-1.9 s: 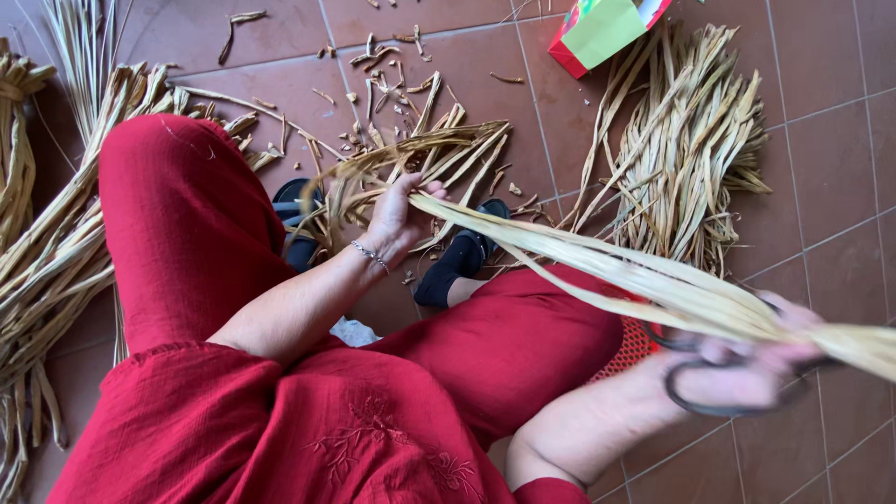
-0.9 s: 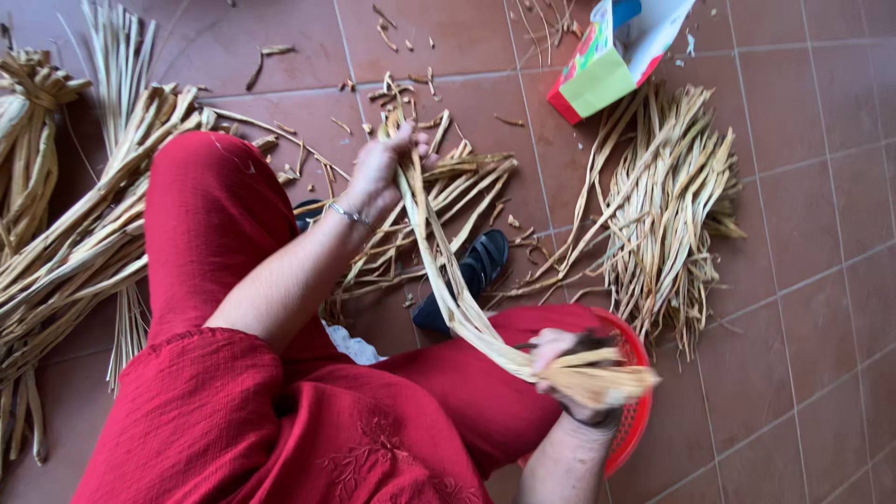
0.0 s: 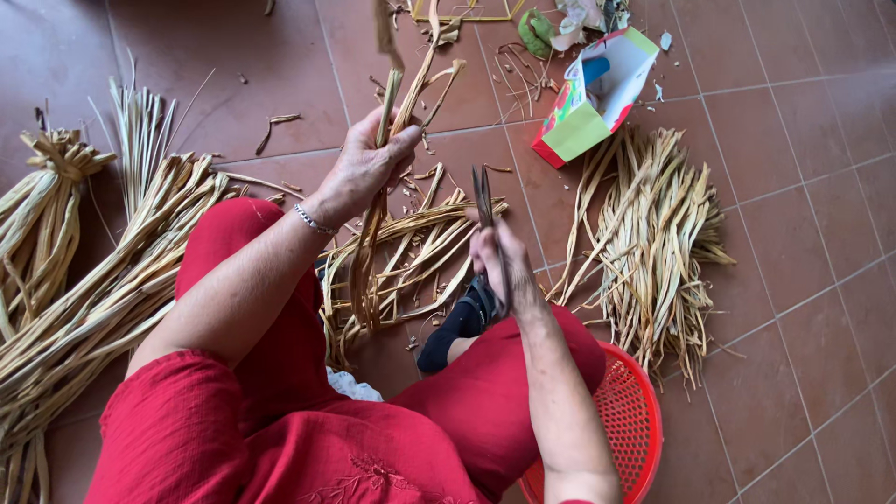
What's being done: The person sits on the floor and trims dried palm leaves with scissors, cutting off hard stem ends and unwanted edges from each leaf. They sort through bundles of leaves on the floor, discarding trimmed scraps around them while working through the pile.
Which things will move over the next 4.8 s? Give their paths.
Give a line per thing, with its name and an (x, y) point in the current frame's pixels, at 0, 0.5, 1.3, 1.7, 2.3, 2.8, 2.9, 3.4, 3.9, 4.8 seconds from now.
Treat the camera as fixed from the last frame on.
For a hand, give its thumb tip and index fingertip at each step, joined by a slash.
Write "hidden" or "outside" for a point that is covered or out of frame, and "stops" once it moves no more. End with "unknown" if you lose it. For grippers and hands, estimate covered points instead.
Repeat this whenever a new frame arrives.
metal scissors: (489, 231) (485, 208) (480, 208) (508, 201) (542, 201) (541, 209) (526, 210) (433, 275) (449, 265) (568, 217)
bunch of long dried leaves: (375, 203) (402, 215) (396, 223) (396, 222) (381, 233) (369, 237) (366, 231) (366, 234) (363, 231) hidden
left hand: (415, 128)/(413, 130) (455, 162)/(440, 176) (445, 157)/(429, 182) (443, 161)/(442, 180) (432, 193)/(418, 206) (423, 180)/(426, 190) (422, 165)/(421, 175) (429, 150)/(433, 153) (431, 161)/(425, 147) unknown
right hand: (473, 236)/(469, 212) (475, 208)/(475, 189) (455, 205)/(484, 173) (503, 200)/(488, 186) (541, 194)/(527, 174) (538, 203)/(517, 201) (530, 211)/(499, 201) (450, 279)/(396, 264) (471, 261)/(423, 267) (607, 204)/(544, 202)

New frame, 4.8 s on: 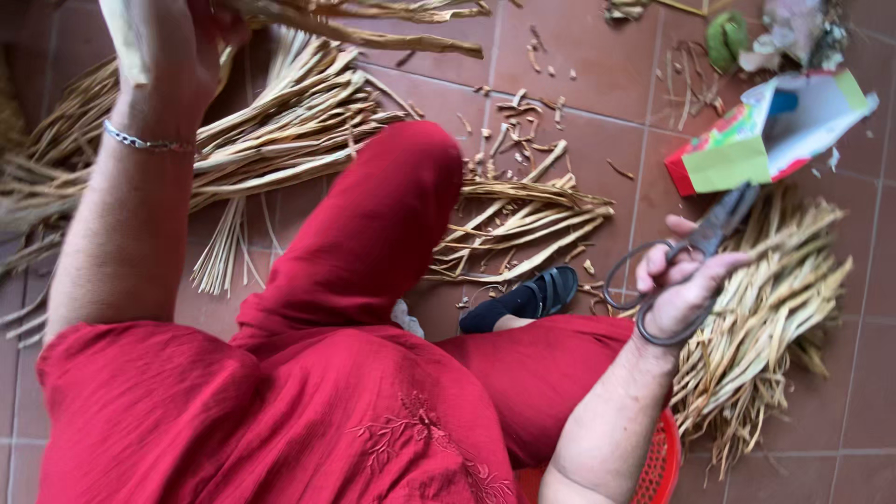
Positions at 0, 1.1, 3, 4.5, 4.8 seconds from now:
metal scissors: (693, 255) (672, 258) (655, 277) (529, 235) (538, 223)
right hand: (751, 261)/(671, 228) (723, 250)/(653, 236) (702, 279)/(634, 248) (528, 216)/(507, 227) (540, 210)/(515, 217)

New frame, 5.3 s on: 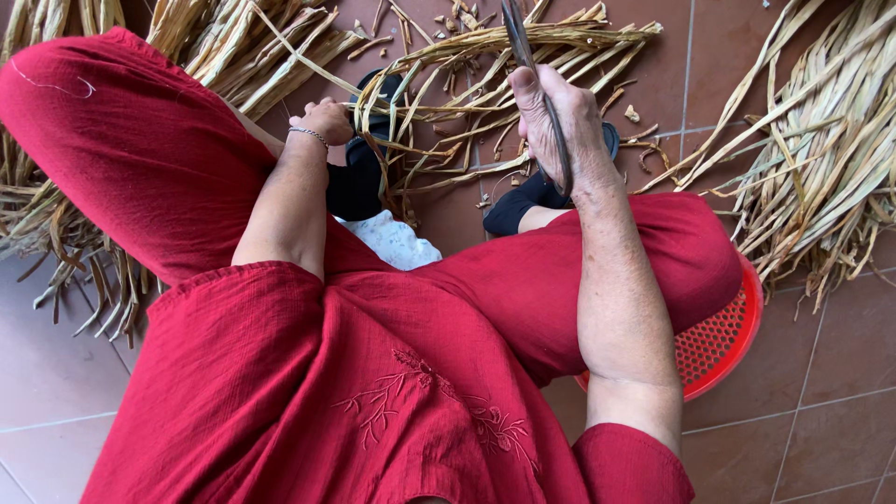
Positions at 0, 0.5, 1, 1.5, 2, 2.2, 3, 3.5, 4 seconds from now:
metal scissors: (539, 91) (537, 95) (496, 112) (492, 114) (502, 100) (502, 105) (583, 90) (568, 90) (528, 101)
single dried leaf strip: (367, 112) (407, 99) (447, 78) (449, 72) (453, 71) (457, 76) hidden hidden hidden
single dried leaf strip: hidden hidden hidden hidden hidden hidden hidden (403, 105) (433, 47)
left hand: (355, 126)/(358, 111) (402, 82)/(412, 68) (447, 62)/(451, 62) (451, 51)/(448, 49) (453, 55)/(451, 53) (457, 66)/(455, 67) (413, 68)/(413, 50) (429, 135)/(427, 130) (439, 45)/(452, 56)
right hand: (518, 74)/(518, 96) (514, 85)/(523, 100) (473, 121)/(495, 89) (465, 112)/(480, 93) (480, 92)/(495, 86) (477, 94)/(494, 81) (571, 61)/(566, 75) (552, 70)/(556, 90) (506, 85)/(514, 83)

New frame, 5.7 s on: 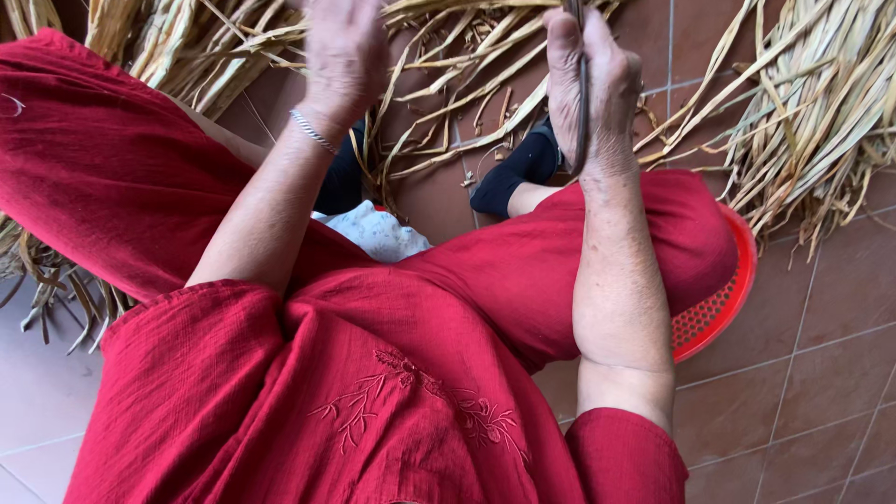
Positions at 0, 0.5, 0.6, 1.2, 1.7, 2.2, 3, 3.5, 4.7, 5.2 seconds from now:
metal scissors: (580, 63) (577, 75) (580, 70) (635, 42) (534, 61) (542, 22) (498, 48) (509, 41) (652, 104) (652, 111)
bent dried leaf strip: hidden (432, 157) (428, 154) (455, 88) (438, 16) outside (452, 18) outside hidden hidden
right hand: (557, 18)/(557, 17) (553, 36)/(558, 27) (555, 36)/(561, 27) (636, 22)/(601, 7) (541, 34)/(502, 43) (507, 1)/(510, 13) (462, 77)/(477, 47) (489, 34)/(498, 8) (715, 65)/(631, 64) (701, 75)/(629, 64)

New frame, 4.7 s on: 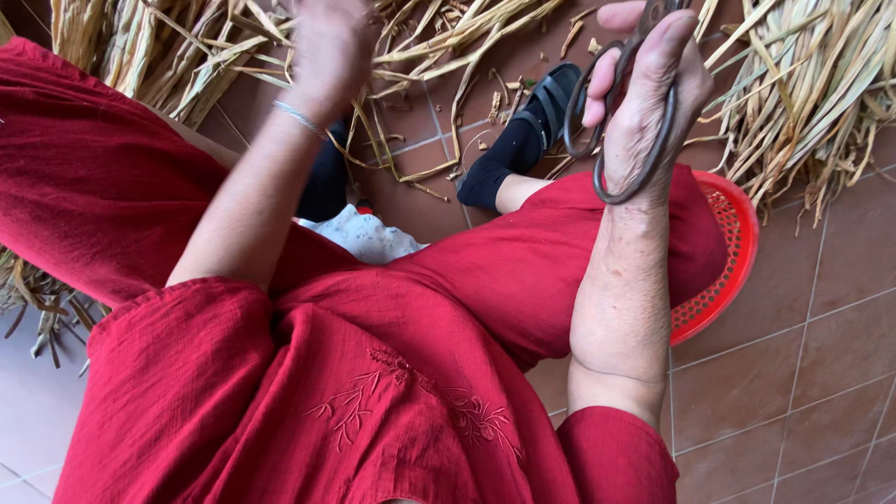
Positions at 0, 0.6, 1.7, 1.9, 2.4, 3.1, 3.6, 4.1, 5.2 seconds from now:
metal scissors: (633, 77) (633, 84) (626, 81) (613, 93) (556, 82) (478, 87) (738, 51) (774, 95) outside
loose bunch of dried leaves: (448, 35) (448, 35) (448, 35) (448, 35) (448, 35) (448, 35) (448, 35) outside hidden
left hand: (362, 26)/(362, 22) (433, 148)/(443, 141) unknown
right hand: (695, 29)/(608, 36) (680, 42)/(606, 36) (657, 36)/(600, 51) (636, 46)/(585, 57) (535, 59)/(526, 71) (462, 66)/(477, 100) (811, 35)/(713, 9) (789, 74)/(734, 62) outside

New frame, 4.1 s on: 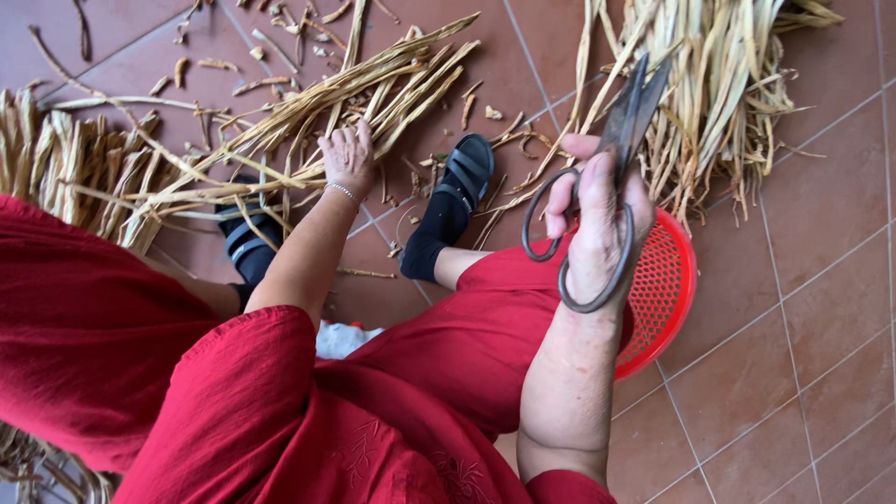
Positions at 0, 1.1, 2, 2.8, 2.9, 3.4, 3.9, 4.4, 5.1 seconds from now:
metal scissors: (609, 171) (433, 100) (339, 126) (375, 100) (377, 106) (370, 120) (359, 128) (355, 131) (355, 141)
loose bunch of dried leaves: (361, 101) (237, 338) outside outside outside outside outside outside outside
left hand: (372, 153)/(363, 106) (352, 130)/(364, 92) outside (269, 63)/(278, 36) (285, 70)/(298, 50) (303, 82)/(318, 69) (291, 72)/(303, 74) (279, 65)/(291, 69) (289, 81)/(287, 91)
right hand: (610, 156)/(573, 147) (366, 107)/(377, 72) (281, 135)/(306, 116) (345, 90)/(335, 69) (345, 94)/(334, 71) (349, 110)/(346, 91) (336, 126)/(341, 101) (334, 135)/(336, 100) (334, 137)/(343, 124)

